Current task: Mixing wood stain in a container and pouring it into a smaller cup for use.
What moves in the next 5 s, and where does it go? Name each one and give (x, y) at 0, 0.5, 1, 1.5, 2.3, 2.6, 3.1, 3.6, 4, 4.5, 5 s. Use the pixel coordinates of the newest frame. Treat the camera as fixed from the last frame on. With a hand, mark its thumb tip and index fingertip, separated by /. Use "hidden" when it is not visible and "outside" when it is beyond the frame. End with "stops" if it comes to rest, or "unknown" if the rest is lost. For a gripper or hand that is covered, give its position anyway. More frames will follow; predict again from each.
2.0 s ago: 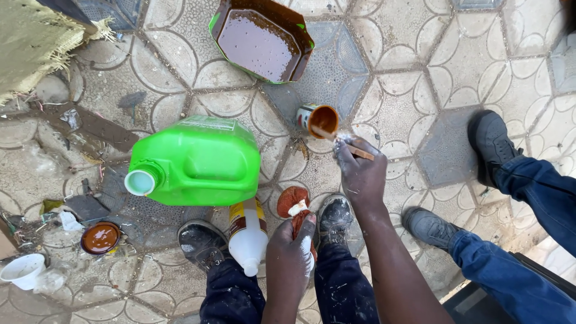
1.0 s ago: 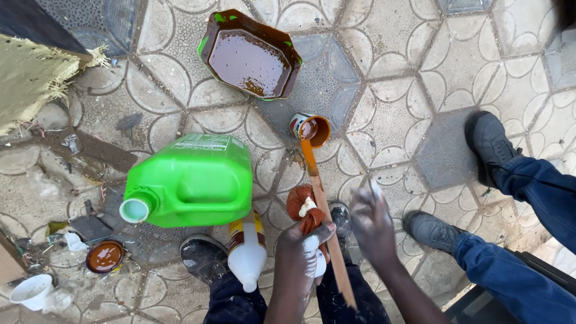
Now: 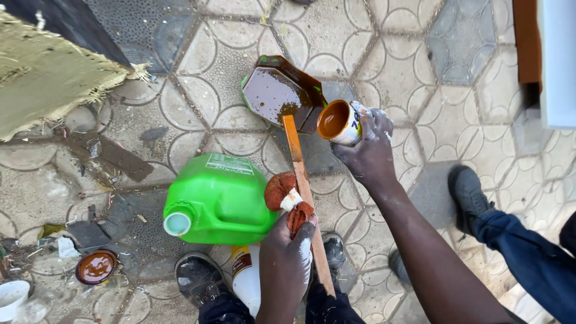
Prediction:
wooden stirring stick: (305, 193) (300, 195) (302, 192) (299, 191) (301, 188) (303, 188) (302, 188) (299, 187) (301, 188) (297, 189) (271, 194)
small can of wood stain: (341, 122) (343, 113) (338, 108) (325, 91) (312, 103) (314, 104) (318, 106) (319, 103) (325, 106) (326, 111) (267, 129)
orange-stained rag pad: (289, 200) (283, 197) (286, 195) (283, 195) (283, 192) (285, 192) (283, 190) (279, 188) (280, 187) (275, 187) (244, 192)
left hand: (311, 223)/(314, 227) (301, 226)/(302, 220) (302, 224)/(302, 231) (302, 222)/(302, 232) (307, 216)/(307, 222) (308, 215)/(311, 223) (307, 212)/(309, 220) (304, 211)/(306, 219) (305, 209)/(307, 213) (299, 210)/(301, 209) (267, 213)/(272, 207)
right hand: (334, 150)/(357, 111) (353, 139)/(367, 96) (354, 133)/(366, 87) (351, 125)/(367, 73) (317, 128)/(341, 100) (316, 132)/(344, 103) (321, 132)/(345, 108) (320, 128)/(345, 103) (322, 134)/(338, 116) (317, 142)/(338, 114) (266, 158)/(278, 126)

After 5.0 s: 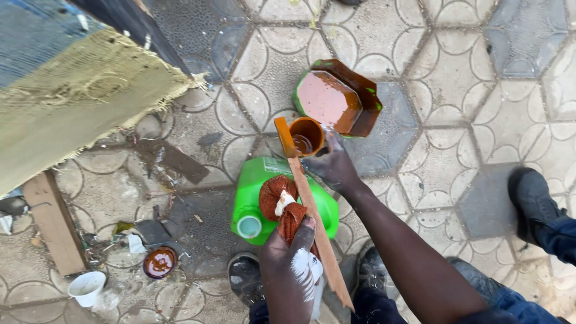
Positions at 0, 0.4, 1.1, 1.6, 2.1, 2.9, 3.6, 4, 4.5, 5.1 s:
wooden stirring stick: (310, 205) (294, 206) (392, 181) (355, 128) (372, 126) (364, 169) (341, 174) (367, 163) (377, 170) (379, 175)
small can of wood stain: (305, 139) (266, 141) (253, 151) stops
orange-stained rag pad: (284, 203) (267, 205) (357, 226) (354, 234) (342, 212) (330, 208) (324, 207) (330, 205) (328, 205) (322, 202)
cut-open green mixing container: (337, 99) (337, 99) (337, 99) (337, 99) (341, 131) (344, 137) stops
left hand: (307, 226)/(311, 218) (290, 230)/(292, 225) (388, 249)/(388, 242) (375, 263)/(380, 258) (362, 238)/(365, 231) (350, 231)/(356, 227) (327, 222)/(346, 225) (346, 223)/(355, 229) (342, 222)/(350, 233) (335, 231)/(342, 222)
right hand: (302, 164)/(315, 131) (290, 149)/(285, 131) (412, 239)/(405, 208) (378, 143)/(386, 128) (378, 154)/(375, 152) (365, 178)/(358, 188) (342, 182)/(341, 182) (368, 166)/(361, 165) (387, 168)/(378, 164) (382, 177)/(380, 169)

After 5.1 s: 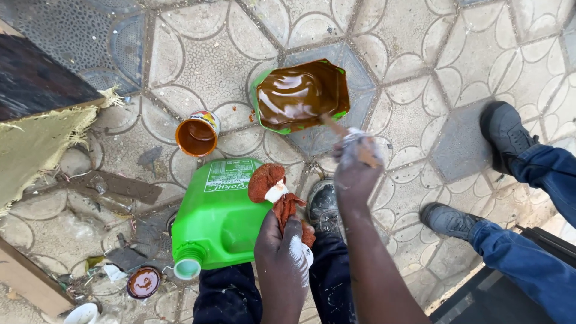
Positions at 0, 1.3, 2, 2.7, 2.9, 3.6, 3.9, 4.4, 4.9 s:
wooden stirring stick: (346, 137) (321, 146) (345, 142) (309, 134) stops
orange-stained rag pad: (275, 191) (282, 194) (289, 193) (311, 198) (326, 194) (293, 253) (307, 258) (302, 264) (217, 275)
green plastic jug: (220, 215) (220, 215) (220, 215) (220, 215) (220, 215) (151, 264) (48, 281) (49, 272) (49, 272)
white bottle with yellow label: (274, 275) (274, 275) (274, 275) (274, 275) (274, 275) (274, 275) (274, 275) (273, 276) (196, 282)
white jug cap: hidden (311, 257) hidden hidden hidden (193, 293) (101, 314) (287, 306) (220, 319)
left hand: (294, 221)/(302, 208) (297, 218)/(307, 207) (306, 219)/(314, 216) (327, 234)/(325, 224) (312, 242)/(306, 241) (145, 294)/(166, 304) outside (282, 309)/(269, 288) outside/(191, 314)
right hand: (348, 140)/(345, 131) (320, 151)/(314, 147) (341, 145)/(345, 138) (313, 202)/(312, 225) (320, 204)/(313, 211) (284, 264)/(283, 255) (295, 268)/(298, 270) (299, 264)/(287, 264) (210, 285)/(198, 281)

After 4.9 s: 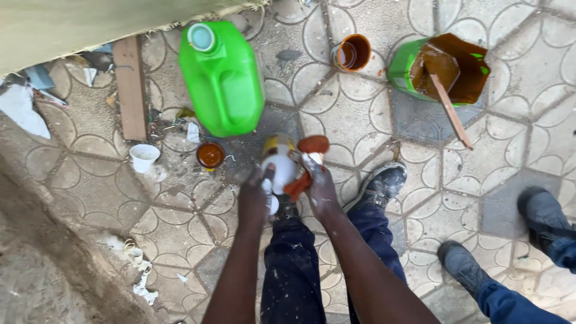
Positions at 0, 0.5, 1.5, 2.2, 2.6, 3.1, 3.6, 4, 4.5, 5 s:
wooden stirring stick: (448, 106) (448, 106) (448, 106) (448, 106) (432, 100) (454, 90) (449, 106) (455, 93) (459, 109) (481, 102)
orange-stained rag pad: (311, 158) (286, 136) (348, 119) (359, 131) (415, 68) (413, 53) (416, 50) (413, 51) (417, 51) (411, 58)
white bottle with yellow label: (279, 164) (243, 136) stops
cut-open green mixing container: (439, 70) (439, 70) (439, 70) (439, 70) (432, 92) (428, 90) stops
white jug cap: (272, 205) (218, 171) hidden (211, 42) stops
left hand: (271, 166)/(271, 176) (220, 141)/(210, 143) outside (376, 138)/(364, 135) (441, 77)/(412, 84) (422, 66)/(401, 68) (424, 64)/(403, 67) (415, 63)/(399, 69) (419, 63)/(402, 70) (413, 68)/(400, 75)
right hand: (306, 160)/(292, 157) (278, 137)/(265, 138) (336, 122)/(335, 128) (401, 151)/(393, 148) (453, 125)/(455, 115) (463, 97)/(456, 99) (473, 103)/(455, 110) (477, 101)/(468, 99) (484, 104)/(468, 110) (506, 104)/(489, 106)

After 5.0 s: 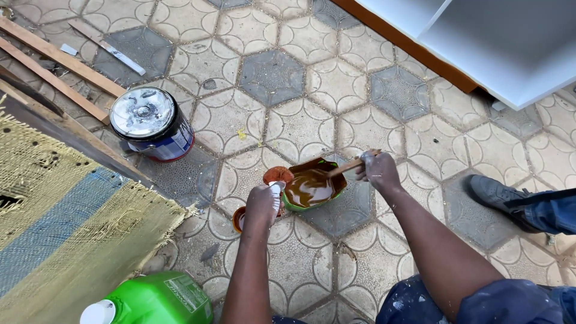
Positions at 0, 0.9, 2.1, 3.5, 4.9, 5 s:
wooden stirring stick: (349, 166) (342, 169) (343, 174) (335, 155) (329, 180) (325, 169)
orange-stained rag pad: (277, 182) (276, 180) (266, 178) (266, 178) (262, 176) (267, 176)
left hand: (283, 187)/(282, 196) (282, 187)/(280, 196) (272, 185)/(269, 193) (273, 185)/(268, 191) (269, 184)/(267, 192) (272, 182)/(271, 189)
right hand: (363, 154)/(357, 163) (350, 158)/(346, 170) (346, 160)/(345, 173) (343, 144)/(339, 150) (338, 166)/(335, 172) (338, 160)/(336, 165)

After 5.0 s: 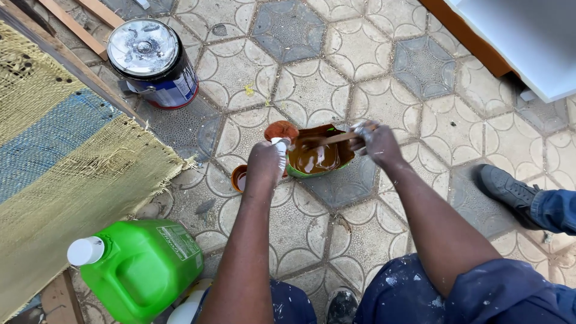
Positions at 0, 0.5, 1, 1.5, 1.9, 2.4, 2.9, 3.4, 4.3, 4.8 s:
wooden stirring stick: (340, 138) (342, 148) (357, 132) (347, 146) (359, 155) (350, 163) stops
small can of wood stain: (239, 178) (239, 178) (239, 178) (239, 178) (239, 178) (233, 185) (238, 192) (246, 199) (271, 184) (262, 189)
orange-stained rag pad: (281, 136) (277, 132) (277, 136) (268, 130) (269, 125) (208, 165) (210, 173) (214, 175) (234, 181) hidden
left hand: (286, 142)/(283, 150) (286, 140)/(281, 148) (286, 144)/(281, 149) (280, 139)/(276, 139) (276, 138)/(275, 141) (217, 174)/(218, 176) (218, 182)/(219, 180) (225, 182)/(225, 181) (243, 198)/(245, 165) (265, 207)/(251, 189)
right hand: (356, 129)/(353, 134) (353, 133)/(349, 139) (368, 122)/(363, 128) (355, 137)/(357, 141) (367, 149)/(369, 149) (275, 221)/(269, 198) (258, 213)/(256, 192) (253, 218)/(248, 204) (272, 209)/(265, 207) (338, 186)/(337, 195)

